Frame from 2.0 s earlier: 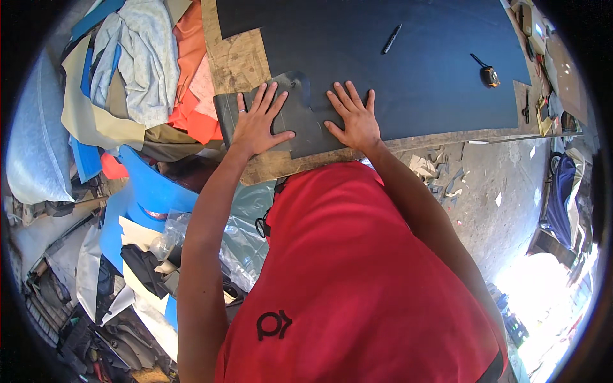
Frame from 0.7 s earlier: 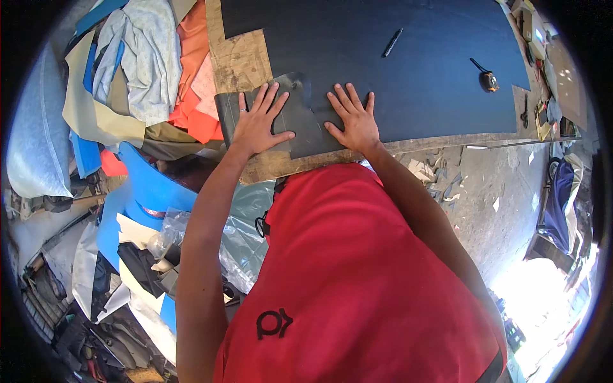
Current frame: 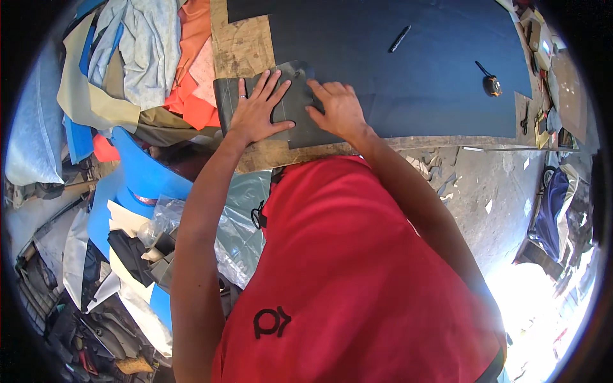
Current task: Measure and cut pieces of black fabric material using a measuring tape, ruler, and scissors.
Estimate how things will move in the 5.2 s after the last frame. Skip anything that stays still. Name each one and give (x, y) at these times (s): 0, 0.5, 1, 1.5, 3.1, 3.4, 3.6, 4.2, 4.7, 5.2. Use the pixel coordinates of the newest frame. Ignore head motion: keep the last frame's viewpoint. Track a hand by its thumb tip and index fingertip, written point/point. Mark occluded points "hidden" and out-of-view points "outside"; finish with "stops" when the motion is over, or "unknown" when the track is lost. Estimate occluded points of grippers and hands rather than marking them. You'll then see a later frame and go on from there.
black scissors: (525, 121) (525, 121) (525, 121) (525, 121) (525, 121) (525, 121) (525, 121) (521, 118) (523, 133) (344, 183)
right hand: (316, 111)/(315, 85) (309, 114)/(305, 92) (305, 120)/(301, 94) unknown

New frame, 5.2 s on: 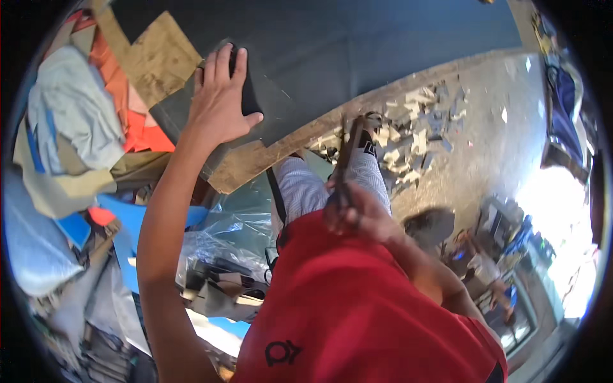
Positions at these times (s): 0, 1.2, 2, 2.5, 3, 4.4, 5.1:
black scissors: (345, 172) (265, 177) (272, 173) (282, 174) (290, 172) (324, 141) (327, 122)
dark grey fabric pattern piece with chalk lines: (218, 105) (229, 105) (234, 100) (235, 99) (235, 101) (232, 102) (227, 102)
left hand: (254, 107)/(244, 52) (243, 108)/(246, 54) (240, 110)/(249, 52) (240, 111)/(250, 52) (239, 111)/(249, 52) (246, 113)/(245, 53) (255, 112)/(245, 53)
right hand: (343, 215)/(329, 187) (226, 198)/(245, 177) (234, 199)/(252, 172) (249, 204)/(263, 178) (262, 203)/(274, 178) (329, 188)/(330, 156) (343, 169)/(340, 141)

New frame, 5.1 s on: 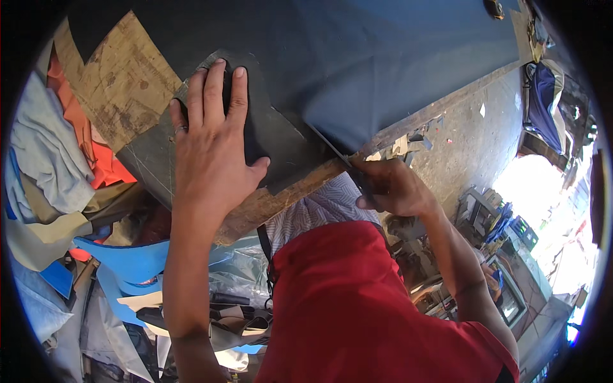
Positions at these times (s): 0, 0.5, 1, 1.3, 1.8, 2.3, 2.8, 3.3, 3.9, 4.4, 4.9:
black scissors: (345, 162) (342, 158) (321, 159) (310, 157) (302, 147) (304, 133) (317, 108) (315, 102) (333, 80) (329, 51) (314, 19)
left hand: (253, 148)/(242, 71) (251, 152)/(244, 70) (253, 153)/(246, 71) (258, 153)/(244, 73) (255, 155)/(242, 74) (256, 159)/(245, 73) (259, 160)/(244, 74) (262, 160)/(244, 73) (252, 149)/(242, 79) (245, 140)/(244, 79) (248, 139)/(249, 79)
right hand: (358, 209)/(351, 174) (357, 206)/(345, 168) (330, 213)/(321, 173) (307, 209)/(302, 168) (294, 198)/(290, 164) (298, 185)/(294, 150) (327, 157)/(321, 118) (325, 157)/(316, 115) (358, 129)/(341, 86) (360, 92)/(332, 55) (368, 39)/(320, 17)

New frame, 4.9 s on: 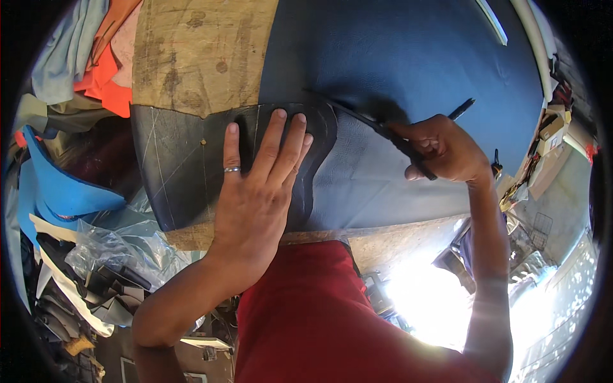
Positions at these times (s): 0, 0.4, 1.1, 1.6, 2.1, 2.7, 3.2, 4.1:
black scissors: (381, 129) (380, 111) (373, 97) (362, 94) (381, 199) (332, 229) (334, 225) (315, 230)
left hand: (264, 185)/(302, 138) (265, 182)/(302, 138) (265, 183)/(304, 140) (264, 182)/(301, 138) (262, 169)/(299, 124) (265, 195)/(303, 132) (265, 199)/(303, 135) unknown
right hand: (401, 178)/(385, 131) (416, 152)/(384, 111) (421, 137)/(376, 97) (401, 140)/(355, 92) (396, 236)/(376, 204) (346, 255)/(332, 225) (350, 254)/(331, 219) (334, 260)/(322, 228)

